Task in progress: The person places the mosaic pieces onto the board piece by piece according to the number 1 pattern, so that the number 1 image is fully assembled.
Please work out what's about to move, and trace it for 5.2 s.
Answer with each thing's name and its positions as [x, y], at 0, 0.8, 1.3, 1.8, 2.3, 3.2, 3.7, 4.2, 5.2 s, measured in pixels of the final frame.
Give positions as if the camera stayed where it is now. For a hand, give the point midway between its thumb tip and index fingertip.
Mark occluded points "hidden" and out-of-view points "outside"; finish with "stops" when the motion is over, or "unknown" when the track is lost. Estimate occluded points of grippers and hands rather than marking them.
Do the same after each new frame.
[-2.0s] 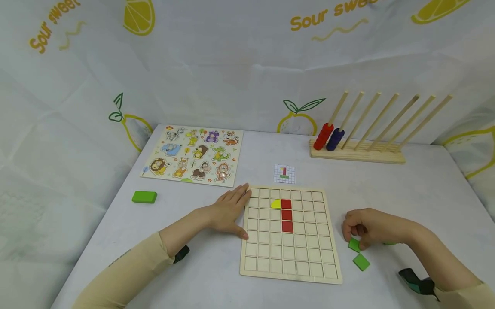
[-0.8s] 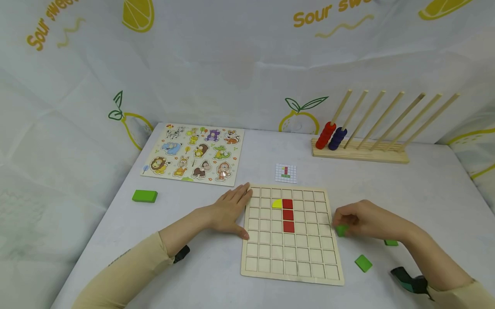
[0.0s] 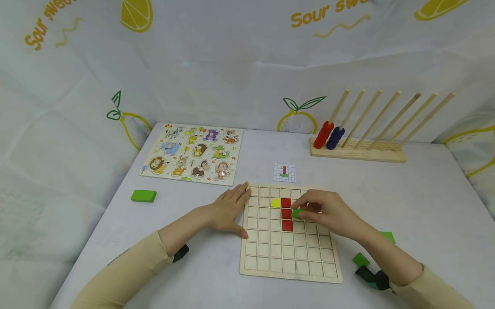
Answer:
green square mosaic tile: [297, 214] [272, 220] [275, 233] stops
right hand: [302, 214] [276, 220] [281, 233] [281, 236] [281, 237] [296, 219] [323, 225] [346, 239] [366, 261]

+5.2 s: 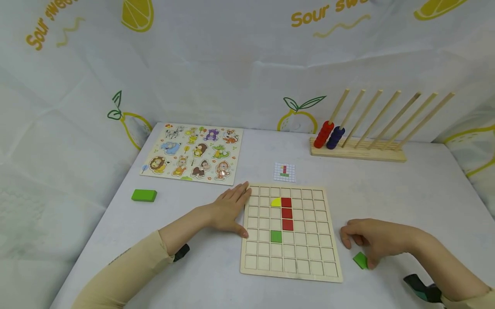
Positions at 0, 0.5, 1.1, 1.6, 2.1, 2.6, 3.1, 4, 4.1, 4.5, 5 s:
green square mosaic tile: [361, 260] [358, 256] [355, 250] [345, 236] [322, 224] [300, 221] [288, 231] [288, 237] stops
right hand: [367, 260] [364, 259] [362, 252] [350, 239] [326, 228] [304, 224] [293, 232] [295, 238] [295, 238] [294, 237] [304, 226]

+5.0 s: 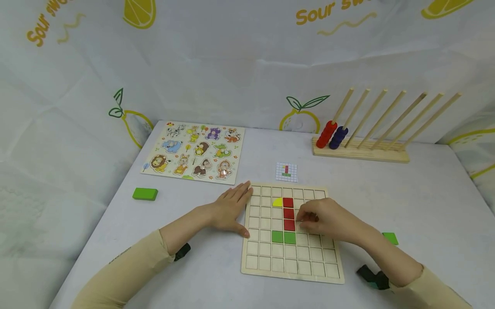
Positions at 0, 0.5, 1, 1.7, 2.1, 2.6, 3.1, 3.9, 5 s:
green square mosaic tile: [391, 239] [391, 239] [391, 239] [391, 239] [389, 237] [390, 236] [383, 231] [329, 224] [303, 234]
right hand: [306, 227] [342, 220] [373, 222] [396, 240] [396, 241] [396, 239] [389, 233] [336, 225] [310, 234]

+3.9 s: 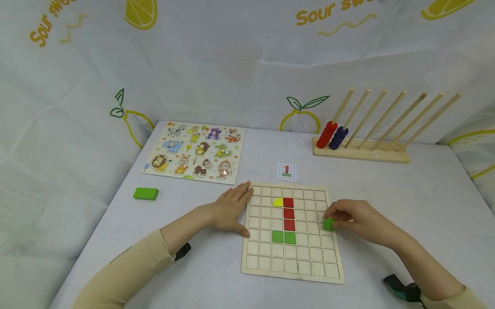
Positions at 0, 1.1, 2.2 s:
green square mosaic tile: [329, 224] [303, 233] [303, 239]
right hand: [336, 225] [310, 234] [309, 239]

